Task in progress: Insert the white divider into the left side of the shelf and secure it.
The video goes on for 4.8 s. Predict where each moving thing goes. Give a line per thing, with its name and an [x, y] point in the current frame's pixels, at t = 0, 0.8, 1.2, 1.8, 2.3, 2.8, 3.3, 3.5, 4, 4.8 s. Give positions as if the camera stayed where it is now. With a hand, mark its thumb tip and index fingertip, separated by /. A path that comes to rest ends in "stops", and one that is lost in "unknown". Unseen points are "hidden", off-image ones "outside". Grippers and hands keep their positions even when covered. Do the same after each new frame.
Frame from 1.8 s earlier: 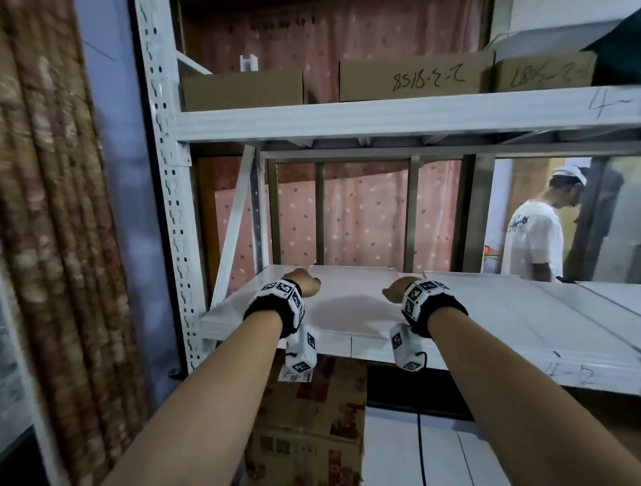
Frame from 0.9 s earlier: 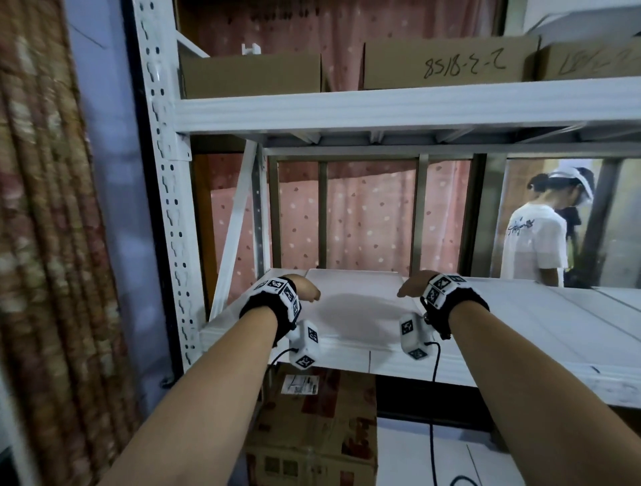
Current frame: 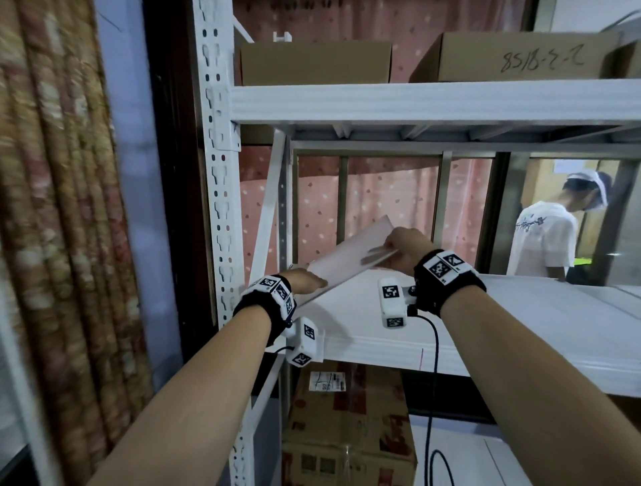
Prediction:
white translucent divider panel: [346, 261] [319, 232] [325, 237] [309, 237] [313, 240] [315, 237] [320, 237] [322, 236] [322, 241] [318, 247]
left hand: [332, 285]/[316, 282] [314, 236]/[325, 255] [313, 251]/[317, 258] [303, 284]/[296, 242] [299, 291]/[297, 246] [299, 280]/[301, 232] [312, 283]/[309, 231] [311, 284]/[308, 232] [310, 285]/[306, 235] [320, 302]/[306, 256]
right hand: [390, 248]/[387, 238] [309, 236]/[302, 245] [324, 214]/[321, 222] [303, 221]/[297, 167] [304, 223]/[309, 165] [302, 209]/[315, 155] [316, 209]/[329, 160] [315, 211]/[327, 160] [314, 211]/[325, 162] [313, 230]/[320, 174]

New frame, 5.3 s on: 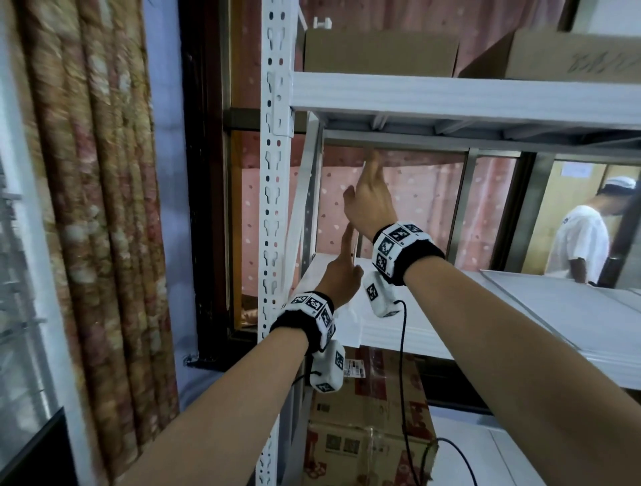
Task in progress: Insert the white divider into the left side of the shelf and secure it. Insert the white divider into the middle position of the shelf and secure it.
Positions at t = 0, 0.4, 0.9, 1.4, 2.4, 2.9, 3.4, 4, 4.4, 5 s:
white translucent divider panel: [358, 235] [361, 234] [357, 228] [356, 235] [373, 236] [422, 242] [453, 244] stops
white plastic divider clip: [349, 329] [349, 329] [349, 329] [345, 330] [369, 333] [425, 342] [457, 347] stops
left hand: [356, 267]/[347, 225] [358, 276]/[350, 232] [343, 279]/[346, 267] [331, 306]/[335, 334] [368, 321]/[364, 340] [428, 329]/[421, 350] [467, 335]/[453, 353] [463, 334]/[460, 352] [463, 334]/[455, 350] [461, 345]/[479, 385]
right hand: [353, 193]/[371, 159] [370, 207]/[375, 160] [352, 230]/[366, 212] [370, 318]/[365, 325] [376, 321]/[371, 345] [432, 328]/[421, 352] [464, 334]/[455, 360] [463, 336]/[458, 342] [463, 334]/[456, 345] [481, 349]/[481, 375]

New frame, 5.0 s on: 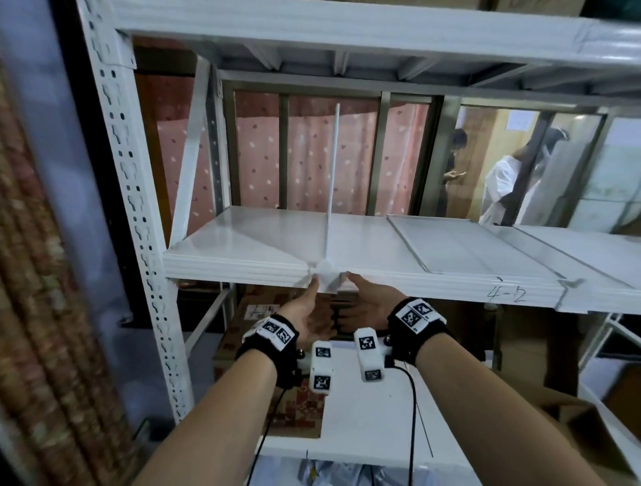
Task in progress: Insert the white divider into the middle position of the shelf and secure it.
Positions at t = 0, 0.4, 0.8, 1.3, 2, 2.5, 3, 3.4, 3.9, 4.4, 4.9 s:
white translucent divider panel: [456, 245] [456, 245] [456, 245] [456, 245] [456, 239] [492, 207] [516, 193] [554, 182] [546, 202] [545, 196] [544, 194]
left hand: [323, 274]/[336, 307] [440, 296]/[437, 307] [470, 244]/[469, 246] [483, 262]/[463, 254] [540, 280]/[497, 255] [506, 258]/[509, 235] [542, 248]/[548, 220] [617, 237]/[618, 209] [607, 250]/[604, 198] [617, 238]/[626, 180] [625, 234]/[626, 179]
right hand: [341, 276]/[340, 299] [442, 293]/[442, 300] [517, 240]/[531, 248] [531, 261]/[541, 258] [545, 248]/[547, 246] [595, 189]/[603, 171] [599, 181]/outside outside outside [639, 165]/outside [633, 161]/[640, 115]

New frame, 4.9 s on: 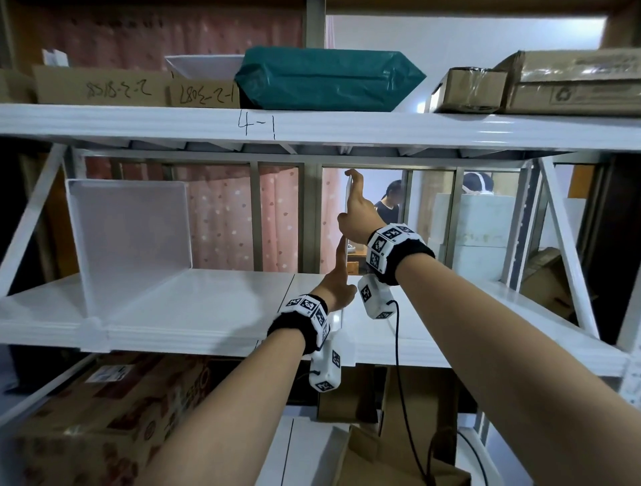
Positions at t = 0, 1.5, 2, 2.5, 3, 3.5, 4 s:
left hand: [355, 283]/[346, 233] [359, 305]/[340, 258] [354, 303]/[344, 259] [350, 270]/[340, 249] [348, 277]/[347, 250] [351, 280]/[332, 252] [357, 280]/[339, 245]
right hand: [349, 217]/[347, 178] [348, 234]/[345, 191] [346, 238]/[345, 189] [350, 215]/[347, 193] [354, 214]/[349, 186] [335, 223]/[348, 183] [336, 212]/[350, 187]

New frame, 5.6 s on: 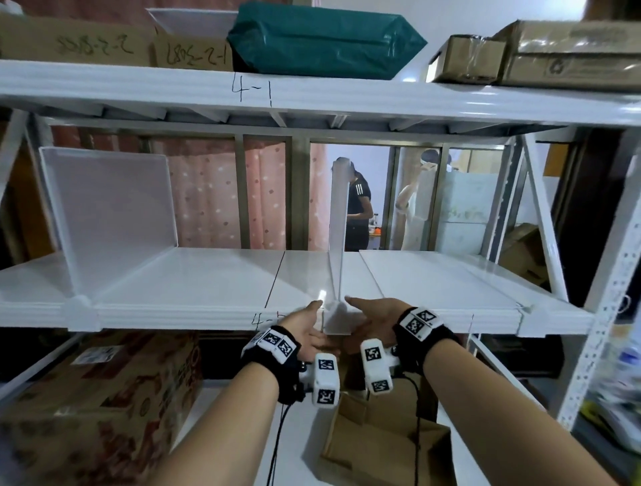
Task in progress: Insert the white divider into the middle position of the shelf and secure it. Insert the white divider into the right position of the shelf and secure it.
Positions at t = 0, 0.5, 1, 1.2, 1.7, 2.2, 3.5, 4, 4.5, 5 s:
white translucent divider panel: [339, 228] [340, 229] [338, 227] [338, 228] [327, 227] [296, 224] [288, 224] stops
white plastic divider clip: [337, 319] [337, 319] [336, 319] [336, 319] [323, 318] [286, 318] [280, 318] stops
left hand: [325, 299]/[329, 330] [341, 307]/[335, 321] [335, 307]/[334, 318] [334, 307]/[332, 313] [320, 307]/[316, 313] [284, 307]/[283, 312] [275, 305]/[273, 314] [294, 325]/[305, 327] [413, 284]/[411, 292] [426, 297]/[421, 292]
right hand: [351, 301]/[354, 326] [343, 306]/[343, 323] [339, 309]/[335, 318] [338, 305]/[337, 324] [328, 300]/[332, 327] [293, 301]/[297, 325] [286, 303]/[285, 315] [323, 312]/[324, 316] [474, 279]/[478, 284] [501, 283]/[501, 286]

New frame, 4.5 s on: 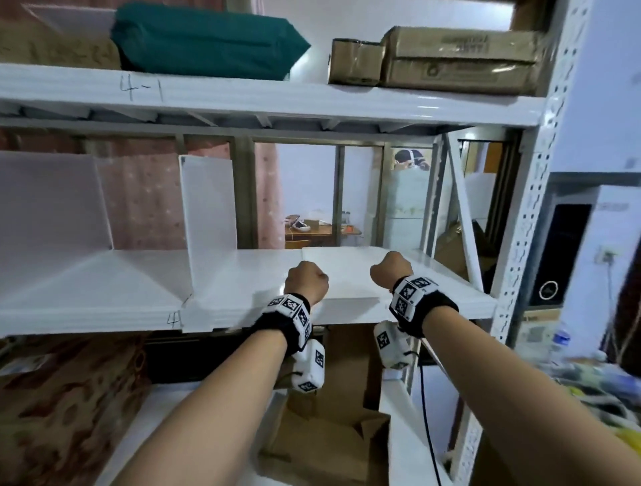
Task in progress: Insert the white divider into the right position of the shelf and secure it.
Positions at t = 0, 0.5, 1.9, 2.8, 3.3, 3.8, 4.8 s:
white translucent divider panel: [348, 273] [348, 273] [381, 269] [406, 218] [430, 220] [441, 220] [440, 219]
left hand: [322, 277]/[322, 285] [346, 290]/[345, 285] [394, 297]/[365, 280] [416, 266]/[404, 235] [431, 268]/[427, 229] [442, 256]/[425, 227] [443, 266]/[431, 225]
right hand: [381, 271]/[384, 275] [414, 273]/[416, 276] [433, 267]/[431, 264] [414, 224]/[422, 204] [431, 206]/[449, 181] [441, 209]/[462, 169] [449, 209]/[460, 156]

